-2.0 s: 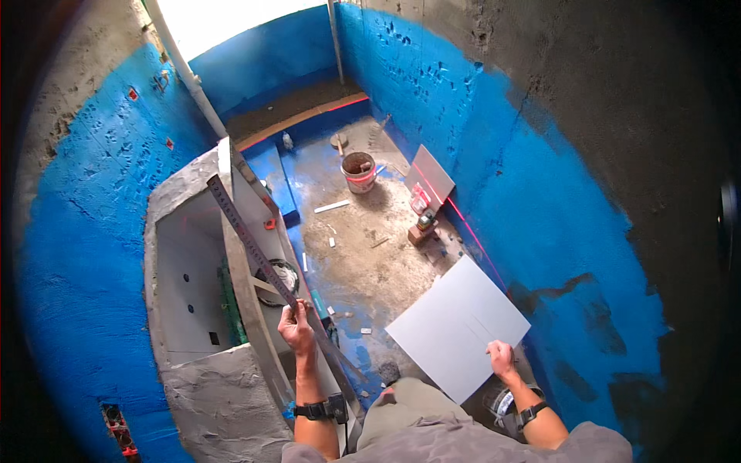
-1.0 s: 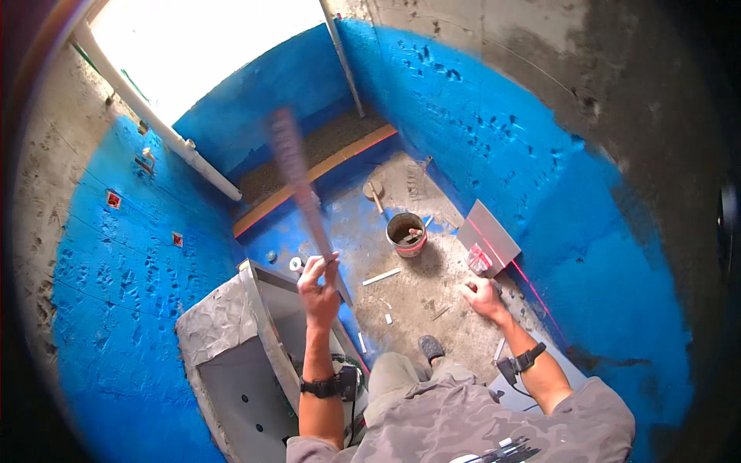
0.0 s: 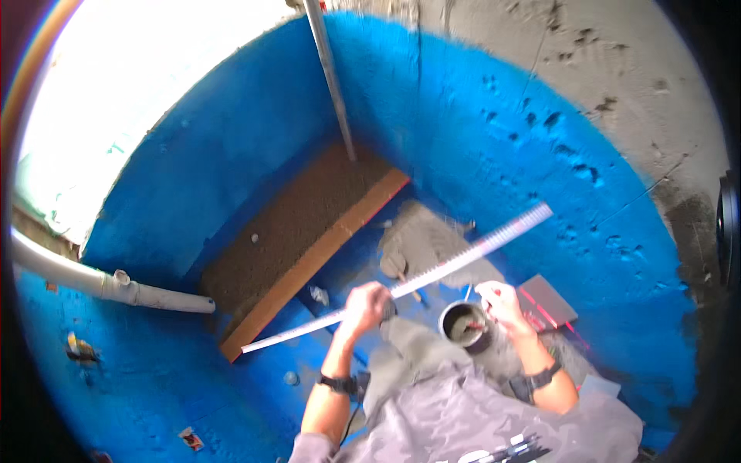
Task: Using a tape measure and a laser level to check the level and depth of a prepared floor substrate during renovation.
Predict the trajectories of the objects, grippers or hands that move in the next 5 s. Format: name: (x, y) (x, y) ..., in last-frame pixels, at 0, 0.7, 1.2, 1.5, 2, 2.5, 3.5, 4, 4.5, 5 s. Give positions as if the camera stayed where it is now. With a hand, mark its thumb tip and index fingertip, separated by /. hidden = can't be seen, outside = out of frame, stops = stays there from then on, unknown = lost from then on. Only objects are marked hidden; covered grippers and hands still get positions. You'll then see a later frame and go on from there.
long steel ruler: (388, 295) (306, 206) (316, 192) (318, 185) (319, 186) (325, 180) stops
small red and black marker: hidden hidden (396, 264) (402, 263) (400, 258) (397, 255) (397, 251) stops
left hand: (387, 292)/(384, 292) (303, 206)/(301, 209) (313, 193)/(310, 195) (315, 187)/(312, 189) (315, 187)/(312, 189) (323, 181)/(318, 185) stops
right hand: (482, 286)/(480, 296) (402, 268)/(407, 270) (393, 262)/(395, 262) (398, 261)/(399, 261) (395, 257)/(397, 257) (394, 252)/(395, 253) (393, 249)/(395, 250) stops

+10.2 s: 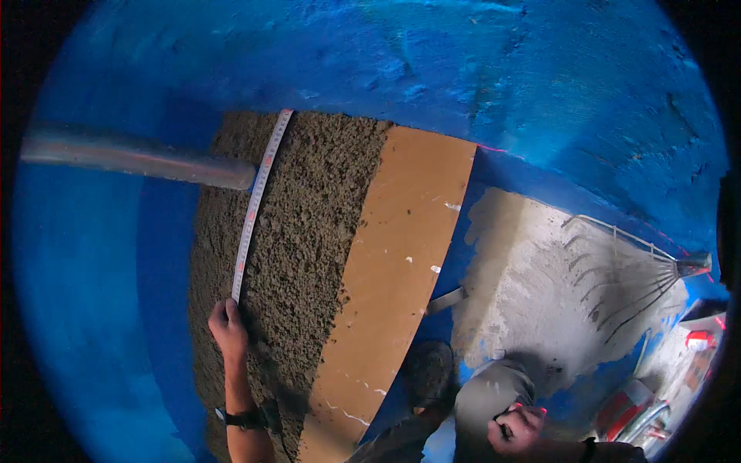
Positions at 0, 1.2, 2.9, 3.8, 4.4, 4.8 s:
left hand: (229, 299)/(231, 313) (229, 300)/(233, 317) (251, 205)/(247, 217) (253, 196)/(245, 220) (253, 193)/(247, 220) (253, 198)/(246, 226)

